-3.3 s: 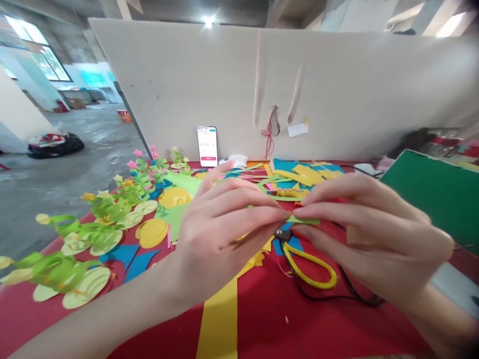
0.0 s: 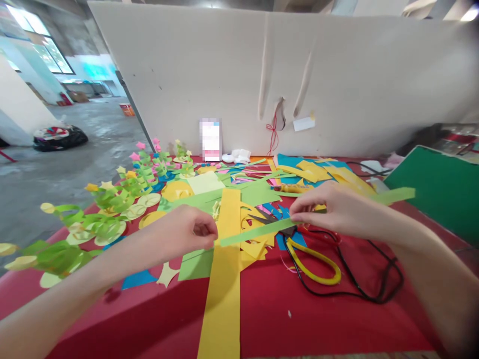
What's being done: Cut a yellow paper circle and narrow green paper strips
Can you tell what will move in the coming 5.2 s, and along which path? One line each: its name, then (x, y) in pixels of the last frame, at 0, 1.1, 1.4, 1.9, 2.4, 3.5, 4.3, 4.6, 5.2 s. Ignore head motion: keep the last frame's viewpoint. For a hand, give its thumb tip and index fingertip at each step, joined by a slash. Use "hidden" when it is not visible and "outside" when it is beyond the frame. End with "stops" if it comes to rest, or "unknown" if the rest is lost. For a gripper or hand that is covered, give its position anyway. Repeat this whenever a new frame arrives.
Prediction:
long green paper strip: (288, 223) (255, 233) (255, 237) (255, 246) (255, 244) (289, 243) (289, 268) (285, 242) (282, 252)
left hand: (218, 236)/(216, 244) (244, 235)/(249, 239) (243, 227)/(249, 242) (248, 242)/(258, 249) (241, 239)/(258, 252) (234, 222)/(241, 230) (234, 241)/(239, 245) (232, 227)/(240, 222) (241, 254)/(253, 252)
right hand: (293, 217)/(295, 225) (264, 240)/(265, 253) (261, 249)/(271, 265) (263, 256)/(263, 266) (261, 250)/(258, 255) (274, 233)/(276, 239) (265, 252)/(262, 267) (271, 240)/(266, 246) (263, 244)/(253, 246)

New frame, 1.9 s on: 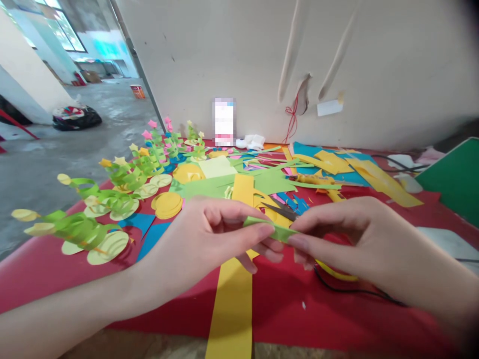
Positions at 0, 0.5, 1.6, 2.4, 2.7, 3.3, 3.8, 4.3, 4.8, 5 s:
long green paper strip: (281, 233) (281, 232) (323, 234) (321, 262) (316, 232) (312, 243) (288, 211) (313, 225) (309, 233) (309, 236)
left hand: (275, 229)/(288, 237) (266, 225)/(284, 240) (258, 206)/(265, 215) (253, 226)/(260, 231) (253, 211)/(262, 207) (263, 241)/(276, 240) (249, 210)/(262, 214) (255, 228)/(261, 223) (256, 234)/(266, 240) (260, 237)/(269, 242)
right hand: (290, 245)/(290, 257) (288, 239)/(284, 244) (300, 221)/(301, 228) (291, 241)/(287, 258) (297, 228)/(293, 235) (288, 233)/(277, 234) (300, 211)/(296, 212) (290, 224)/(282, 224) (285, 234)/(275, 230) (289, 231)/(280, 236)

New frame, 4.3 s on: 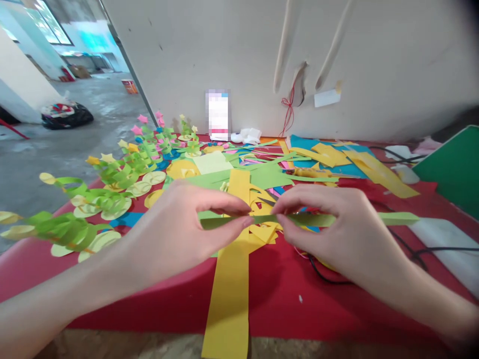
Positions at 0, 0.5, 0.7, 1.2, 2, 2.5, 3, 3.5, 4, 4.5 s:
long green paper strip: (308, 219) (304, 227) (304, 230) (287, 220) (280, 207) (276, 236) (272, 199) (271, 221) (265, 242) (261, 198)
left hand: (248, 224)/(255, 219) (250, 230)/(260, 236) (253, 234)/(263, 238) (241, 231)/(245, 223) unknown
right hand: (285, 218)/(276, 219) (280, 230)/(269, 226) (283, 226)/(274, 232) (295, 217)/(290, 223) (302, 206)/(297, 208) (277, 233)/(268, 240) (333, 180)/(329, 181) (303, 192)/(297, 192) (279, 236)/(270, 242) (326, 167)/(324, 171)

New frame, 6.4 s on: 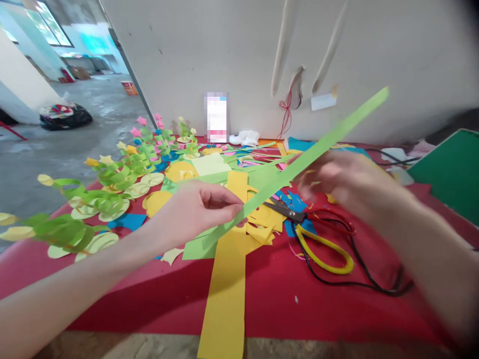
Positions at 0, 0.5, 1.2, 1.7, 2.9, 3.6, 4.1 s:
long green paper strip: (288, 174) (323, 171) (320, 155) (287, 186) (307, 163) (309, 185) (286, 169)
left hand: (239, 212)/(243, 216) (244, 221)/(248, 224) (246, 224)/(250, 230) (244, 226)/(245, 231) (253, 218)/(260, 203) (258, 220)/(250, 231) (239, 202)/(248, 175)
right hand: (315, 170)/(304, 177) (274, 201)/(279, 207) (262, 211)/(259, 206) (288, 180)/(297, 193) (288, 171)/(286, 173) (286, 191)/(286, 196) (327, 151)/(332, 157)

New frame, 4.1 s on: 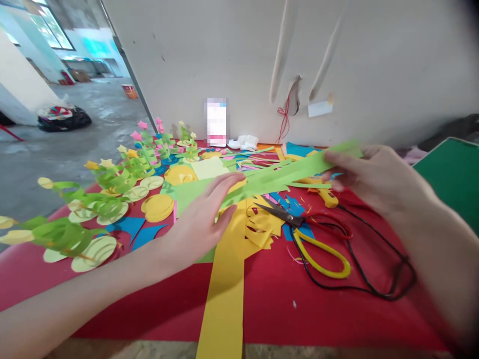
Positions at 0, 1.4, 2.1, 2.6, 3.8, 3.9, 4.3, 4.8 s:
long green paper strip: (284, 175) (274, 222) (237, 264) (256, 238) (311, 226) (322, 215) (315, 221) (293, 232)
left hand: (239, 206)/(248, 180) (264, 238)/(271, 252) (256, 246)/(247, 273) (258, 240)/(254, 267) (253, 241)/(261, 248) (252, 236)/(258, 244) (252, 235)/(256, 247) (255, 239)/(259, 254)
right hand: (323, 158)/(327, 164) (303, 197)/(306, 202) (286, 221)/(277, 223) (295, 213)/(299, 220) (296, 228)/(291, 237) (305, 220)/(304, 230) (288, 222)/(280, 229) (276, 232)/(268, 239)

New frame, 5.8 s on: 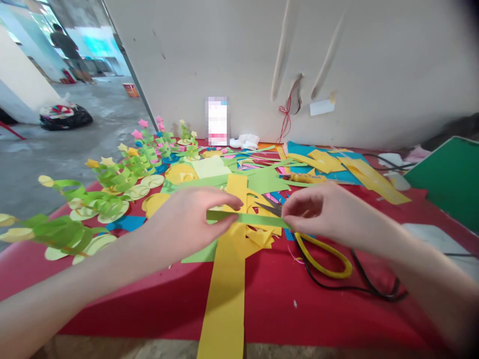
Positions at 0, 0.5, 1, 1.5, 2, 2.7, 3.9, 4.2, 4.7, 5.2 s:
long green paper strip: (266, 220) (279, 238) (272, 241) (268, 244) (287, 236) (262, 248) (273, 224) (269, 223) (273, 218) (250, 225)
left hand: (238, 216)/(242, 214) (247, 233)/(249, 238) (255, 239)/(253, 243) (251, 238)/(252, 244) (241, 230)/(241, 238) (253, 245)/(256, 250) (253, 232)/(257, 219) (256, 239)/(257, 223) (252, 217)/(257, 208) (249, 204)/(260, 217)
right hand: (289, 221)/(286, 228) (275, 236)/(266, 241) (270, 237)/(262, 244) (272, 241)/(269, 247) (310, 231)/(311, 238) (263, 250)/(271, 266) (309, 223)/(320, 238) (300, 221)/(317, 233) (288, 230)/(295, 238) (247, 225)/(241, 268)

